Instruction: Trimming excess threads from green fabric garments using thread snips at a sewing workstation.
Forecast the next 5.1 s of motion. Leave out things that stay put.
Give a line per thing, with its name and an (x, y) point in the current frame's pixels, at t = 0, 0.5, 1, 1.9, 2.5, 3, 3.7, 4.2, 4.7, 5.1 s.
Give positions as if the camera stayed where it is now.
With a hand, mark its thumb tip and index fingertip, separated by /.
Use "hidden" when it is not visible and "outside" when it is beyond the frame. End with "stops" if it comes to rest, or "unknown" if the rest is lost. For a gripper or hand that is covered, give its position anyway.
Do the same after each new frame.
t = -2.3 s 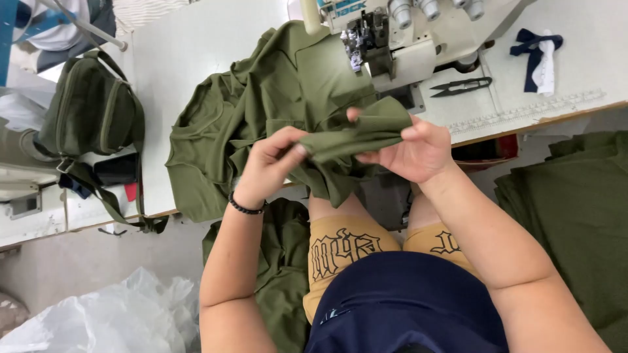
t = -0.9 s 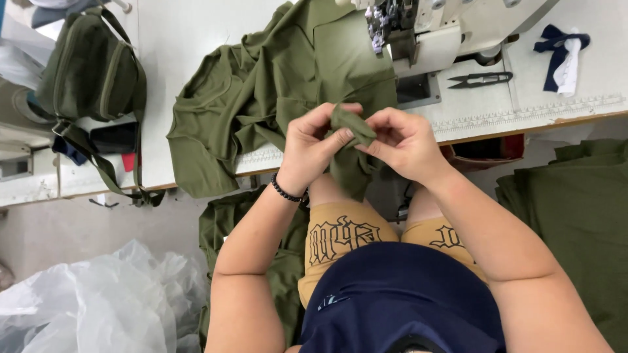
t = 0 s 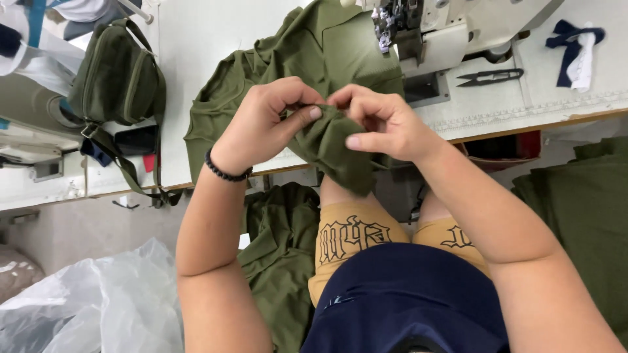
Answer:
olive green shirt: (280, 83) (280, 83) (280, 83) (280, 83) (280, 83) (280, 83) (280, 83) (280, 83) (280, 83) (298, 78)
olive green fabric band: (339, 145) (352, 170) (341, 87) (355, 132) (361, 136) (372, 124) (316, 113) (356, 120) (362, 127) (372, 127)
left hand: (320, 110)/(322, 110) (338, 159)/(357, 144) (302, 13)/(302, 8) (369, 97)/(367, 94) (366, 101)/(369, 106) (351, 125)/(354, 132) (318, 92)/(327, 93) (355, 101)/(371, 92) (359, 90)/(367, 93) (380, 102)/(377, 94)
right hand: (348, 143)/(362, 135) (365, 156)/(361, 125) (354, 109)/(373, 96) (377, 100)/(395, 89) (387, 112)/(405, 100) (398, 117)/(394, 122) (347, 169)/(347, 154) (371, 107)/(368, 92) (385, 100)/(380, 108) (388, 99)/(408, 84)

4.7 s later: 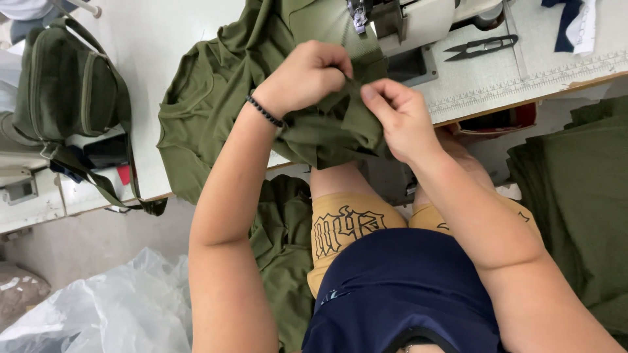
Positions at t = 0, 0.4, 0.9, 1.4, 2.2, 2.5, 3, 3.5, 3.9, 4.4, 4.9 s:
olive green shirt: (250, 83) (275, 66) (281, 62) (272, 64) (255, 70) (256, 76) (256, 72) (252, 78) (246, 78) (246, 85) (250, 81)
olive green fabric band: (343, 123) (355, 120) (352, 133) (356, 138) (356, 138) (357, 143) (346, 132) (347, 127) (345, 126) (350, 127) (357, 128)
left hand: (336, 82)/(345, 84) (361, 91)/(357, 82) (357, 97)/(356, 101) (347, 126)/(350, 129) (342, 117)/(345, 127) (352, 112)/(344, 123) (352, 101)/(353, 101) (353, 94)/(345, 92) (346, 104)/(332, 90) (348, 99)/(327, 98) (348, 94)/(344, 100)
right hand: (366, 90)/(361, 99) (370, 86)/(390, 67) (370, 106)/(390, 81) (370, 123)/(381, 113) (370, 127)/(375, 127) (363, 129)/(378, 122) (377, 118)/(379, 121) (387, 107)/(377, 106) (389, 105)/(376, 104) (391, 105)/(379, 105) (394, 110)/(385, 110)

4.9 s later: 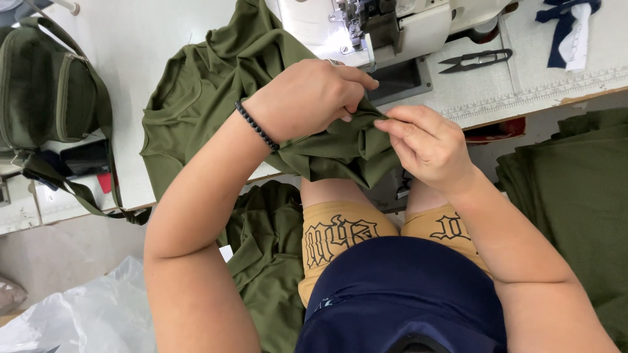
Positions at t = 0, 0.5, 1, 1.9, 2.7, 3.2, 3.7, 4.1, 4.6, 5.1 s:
olive green shirt: (240, 98) (228, 98) (252, 108) (264, 93) (263, 96) (267, 95) (257, 93) (261, 90) (260, 99) (253, 95)
olive green fabric band: (351, 139) (338, 130) (331, 94) (332, 89) (345, 102) (353, 105) (352, 106) (354, 110) (354, 109) (342, 90)
left hand: (342, 103)/(338, 109) (327, 102)/(314, 96) (308, 19)/(306, 23) unknown
right hand: (389, 122)/(381, 122) (381, 113)/(372, 116) (352, 59)/(342, 55) (364, 49)/(385, 68) (366, 102)/(368, 90) (366, 90)/(366, 95) (365, 98)/(377, 101) (358, 88)/(358, 94) (367, 96)/(375, 104) (362, 91)/(358, 72)

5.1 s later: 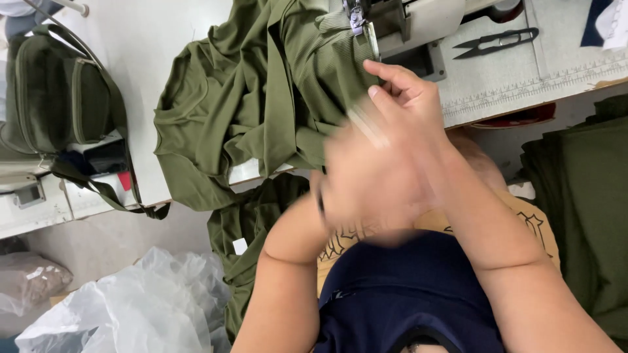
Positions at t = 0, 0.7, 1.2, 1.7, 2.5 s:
olive green shirt: (257, 98) (263, 91) (259, 92) (250, 104) (268, 106)
olive green fabric band: (348, 88) (359, 103) (358, 103) (362, 81) (357, 112)
left hand: (498, 152)/(508, 150) (343, 38)/(347, 34) (341, 26)/(341, 29) (362, 93)/(345, 85) (358, 172)/(355, 167)
right hand: (369, 88)/(365, 68) (373, 86)/(367, 67) (371, 76)/(364, 65) (372, 91)/(392, 77) (377, 112)/(376, 120)

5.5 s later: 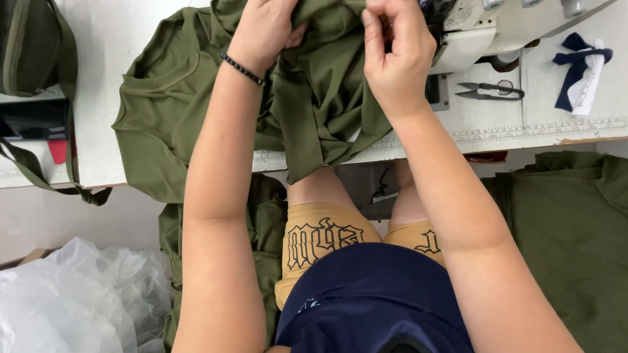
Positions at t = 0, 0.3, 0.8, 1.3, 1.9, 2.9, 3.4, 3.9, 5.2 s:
olive green shirt: (250, 93) (249, 91) (248, 93) (240, 92) (236, 93) (239, 94) (237, 94) (239, 93) (234, 89)
left hand: (285, 27)/(311, 6) (335, 32)/(313, 39) (331, 31)/(323, 40) (326, 31)/(326, 38) (325, 39)/(332, 47) (335, 40)/(312, 48) (337, 46)/(317, 49) (344, 46)/(319, 51) (326, 42)/(325, 35)
right hand: (376, 11)/(371, 16) (373, 15)/(378, 28) (365, 15)/(377, 24) (353, 44)/(381, 29) (355, 22)/(356, 16) (352, 20)/(358, 17) (350, 18)/(357, 15) (350, 17)/(355, 13) (363, 36)/(359, 49)

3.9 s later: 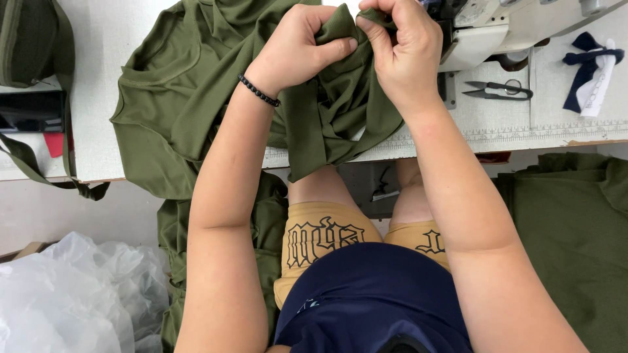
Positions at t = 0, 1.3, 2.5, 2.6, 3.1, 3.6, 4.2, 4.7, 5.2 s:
olive green shirt: (245, 88) (240, 84) (236, 80) (234, 79) (228, 83) (221, 87) (222, 86) (242, 81) (226, 75)
olive green fabric band: (306, 118) (304, 123) (303, 121) (301, 120) (300, 125) (300, 127) (301, 132) (364, 116) (331, 75)
left hand: (353, 42)/(328, 47) (336, 37)/(336, 30) (315, 32)/(311, 33) (313, 34)/(306, 30) (305, 54)/(314, 56) (307, 58)/(324, 68) (317, 56)/(331, 47) (387, 48)/(390, 18) outside
right hand: (362, 12)/(368, 8) (374, 32)/(370, 46) (368, 53)/(356, 56) (368, 52)/(355, 57) (365, 55)/(352, 62) (370, 56)/(357, 63) (378, 38)/(368, 40) (366, 140)/(370, 125) (497, 91)/(506, 75)

